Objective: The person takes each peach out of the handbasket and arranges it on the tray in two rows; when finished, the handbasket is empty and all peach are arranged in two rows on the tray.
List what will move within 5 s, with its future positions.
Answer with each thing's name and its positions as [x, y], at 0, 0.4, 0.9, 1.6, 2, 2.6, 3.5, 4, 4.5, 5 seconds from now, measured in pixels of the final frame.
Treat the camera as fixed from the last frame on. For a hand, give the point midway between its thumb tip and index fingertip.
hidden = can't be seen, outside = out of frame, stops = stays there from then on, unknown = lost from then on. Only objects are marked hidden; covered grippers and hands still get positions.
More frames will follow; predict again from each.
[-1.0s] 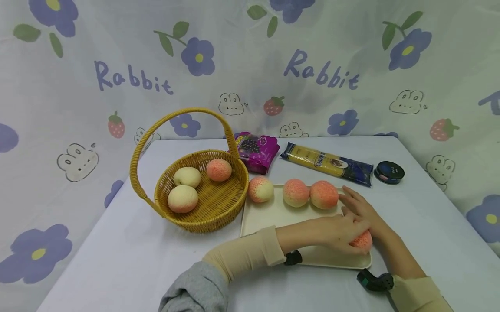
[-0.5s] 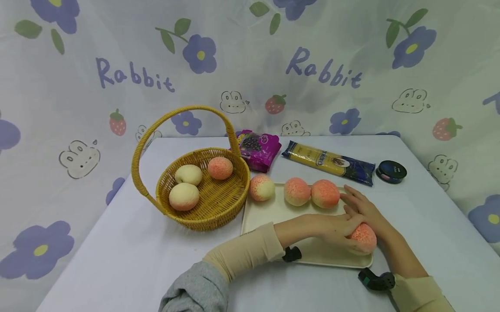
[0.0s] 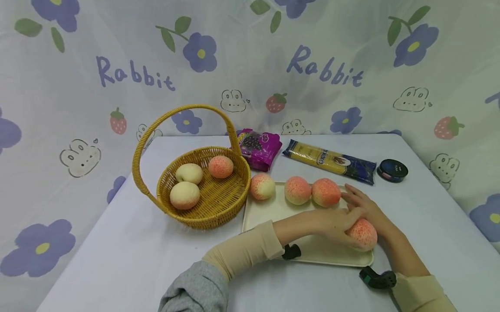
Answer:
left hand: [363, 234] [362, 233] [349, 217] [311, 191] [293, 175] [244, 161] [195, 168] [187, 185] [185, 190] [194, 193]

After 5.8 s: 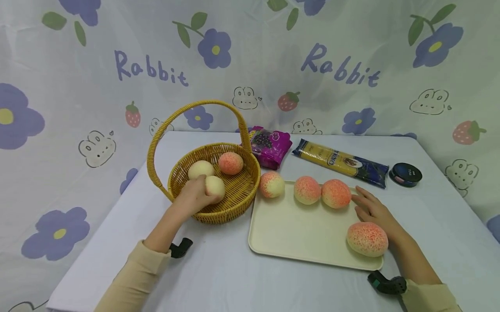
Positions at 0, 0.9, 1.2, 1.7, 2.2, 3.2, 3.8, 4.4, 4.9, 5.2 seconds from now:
cream and pink peach: [212, 189] [226, 184] [229, 184] [233, 185] [233, 186] [232, 179] [239, 178] [251, 178] [272, 179] [289, 186]
left hand: [208, 192] [228, 183] [231, 186] [237, 189] [238, 193] [235, 185] [242, 184] [256, 186] [278, 190] [294, 195]

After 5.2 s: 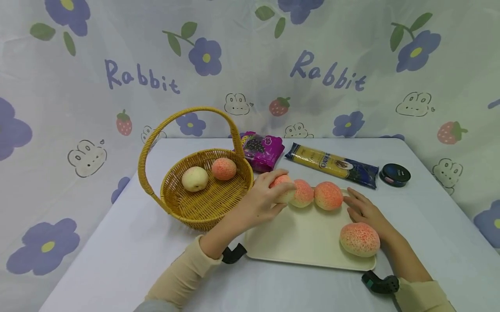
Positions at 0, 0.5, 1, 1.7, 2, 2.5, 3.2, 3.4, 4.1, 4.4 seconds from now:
cream and pink peach: [281, 189] [306, 201] [320, 214] [326, 230] [327, 229] stops
left hand: [287, 198] [313, 212] [327, 225] [333, 243] [332, 239] [327, 230] [311, 206] [296, 193] [247, 159] [232, 154]

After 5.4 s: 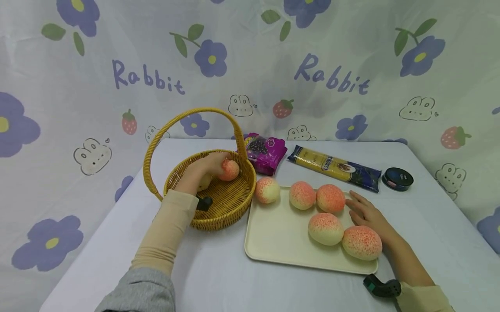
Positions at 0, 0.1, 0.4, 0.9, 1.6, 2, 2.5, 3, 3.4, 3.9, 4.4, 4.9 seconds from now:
pink peach: [228, 170] [228, 169] [229, 170] [230, 170] [232, 166] [236, 165] [249, 166] [265, 177] [277, 194] [290, 215] [293, 224] [294, 227]
left hand: [224, 166] [227, 169] [227, 168] [229, 170] [233, 167] [239, 168] [252, 170] [268, 185] [281, 202] [294, 223] [300, 232] [299, 235]

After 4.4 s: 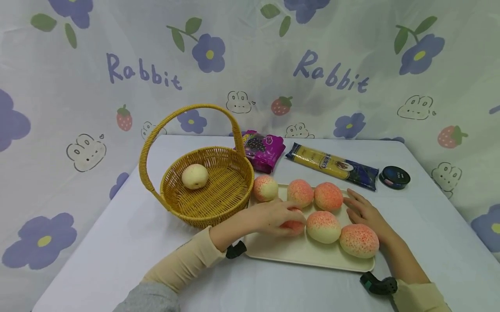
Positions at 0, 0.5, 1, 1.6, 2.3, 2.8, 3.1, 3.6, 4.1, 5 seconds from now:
small cream peach with pink blush: [195, 176] [195, 176] [195, 176] [195, 176] [195, 176] [195, 176] [195, 176] [198, 177] [203, 181] [214, 170]
left hand: [298, 231] [297, 234] [291, 226] [265, 189] [231, 159] [210, 152] [204, 156] [202, 164] [208, 175] [219, 168]

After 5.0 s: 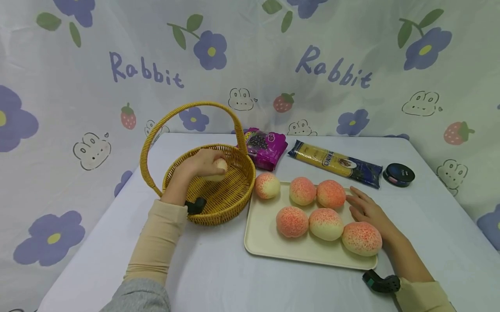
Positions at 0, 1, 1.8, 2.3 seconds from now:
small cream peach with pink blush: [215, 169] [241, 162] [259, 203] [261, 219]
left hand: [221, 167] [245, 167] [264, 214] [267, 230]

